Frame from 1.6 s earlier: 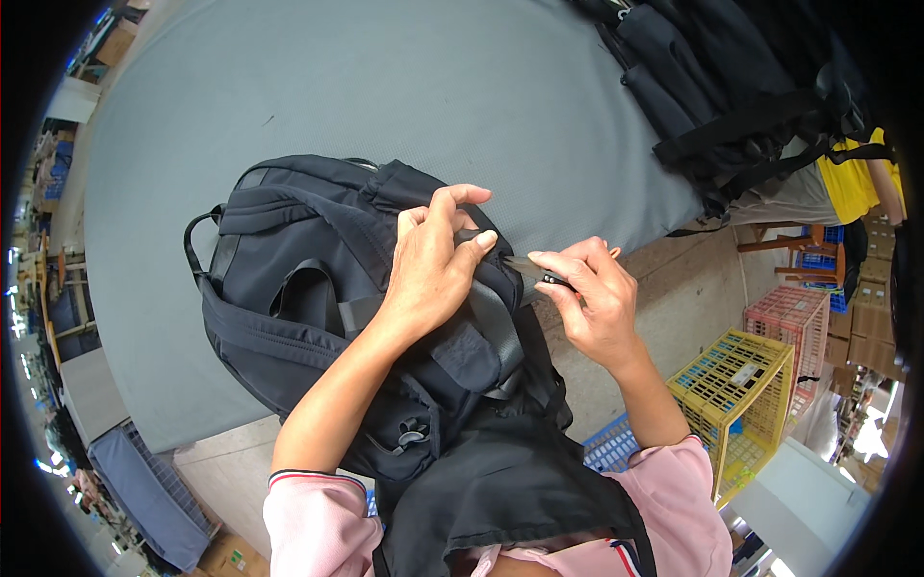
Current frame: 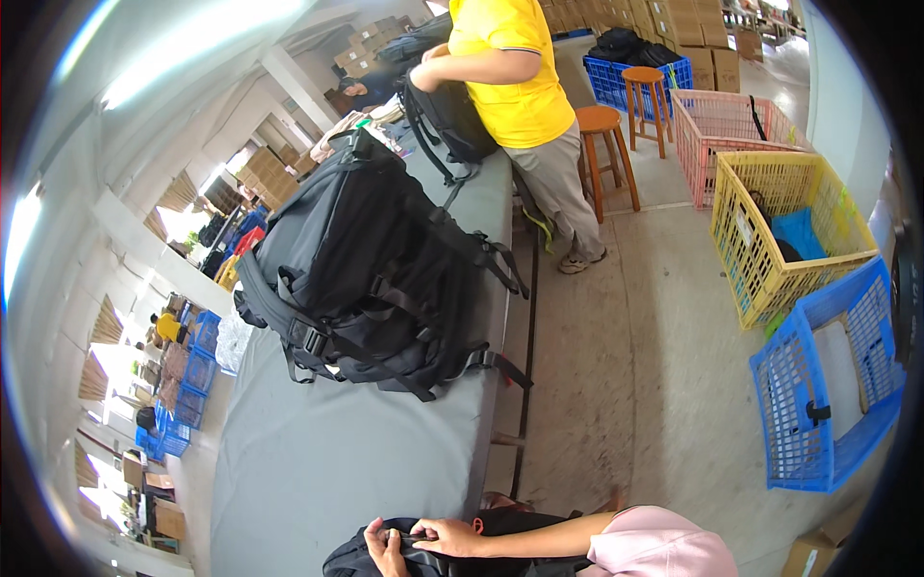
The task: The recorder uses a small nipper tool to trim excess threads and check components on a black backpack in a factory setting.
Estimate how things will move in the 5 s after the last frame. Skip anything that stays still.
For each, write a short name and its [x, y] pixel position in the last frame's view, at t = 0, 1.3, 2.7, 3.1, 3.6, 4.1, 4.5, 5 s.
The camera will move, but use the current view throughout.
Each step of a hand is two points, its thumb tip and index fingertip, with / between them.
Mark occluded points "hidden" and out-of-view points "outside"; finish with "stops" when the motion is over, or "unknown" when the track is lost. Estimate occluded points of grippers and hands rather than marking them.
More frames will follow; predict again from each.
black backpack: [411, 555] outside outside outside [391, 574] [389, 572] outside outside
small thread nipper with orange cord: [417, 538] [442, 528] [380, 564] [384, 570] [386, 570] [385, 568] [368, 566] [457, 521]
left hand: [395, 530]/[380, 518] [421, 534]/[404, 519] [437, 528]/[434, 515] unknown
right hand: [415, 545]/[414, 532] [444, 536]/[429, 526] [384, 570]/[384, 565] [392, 568]/[388, 563] [396, 564]/[386, 566] [391, 569]/[388, 563] [364, 572]/[367, 567] [448, 527]/[443, 530]

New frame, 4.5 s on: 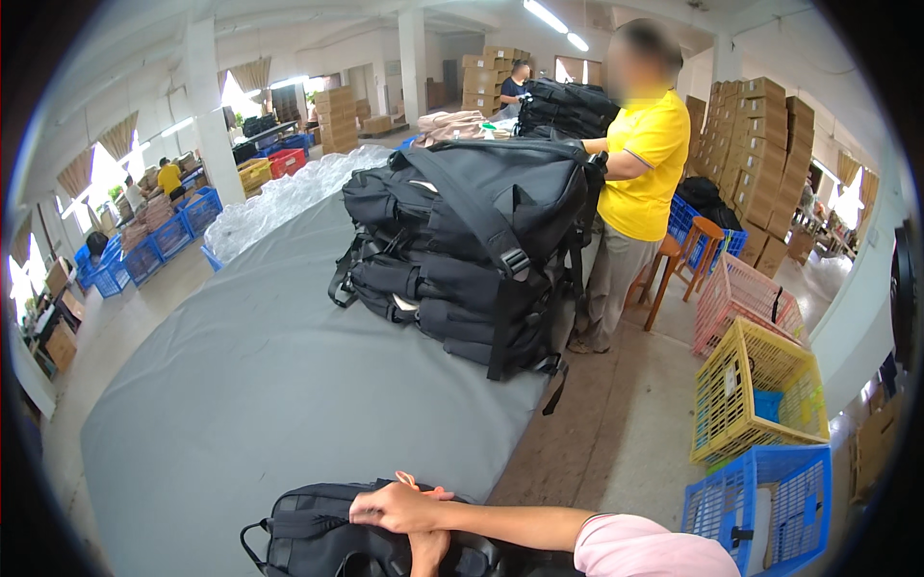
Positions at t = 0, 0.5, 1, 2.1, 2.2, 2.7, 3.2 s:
black backpack: [368, 545] [372, 552] [376, 558] [362, 573] [367, 570] [361, 572] [388, 562]
small thread nipper with orange cord: [362, 514] [506, 487] [480, 493] [401, 534] [403, 531] [434, 524] [433, 479]
left hand: [446, 502]/[449, 493] [434, 488]/[419, 466] [436, 492]/[423, 468] outside/[318, 576] [373, 570]/[323, 566] outside outside
right hand: [357, 519]/[356, 514] [486, 493]/[478, 495] [472, 505]/[463, 487] [402, 531]/[373, 519] [411, 528]/[387, 521] [440, 543]/[416, 545] [423, 496]/[422, 478]

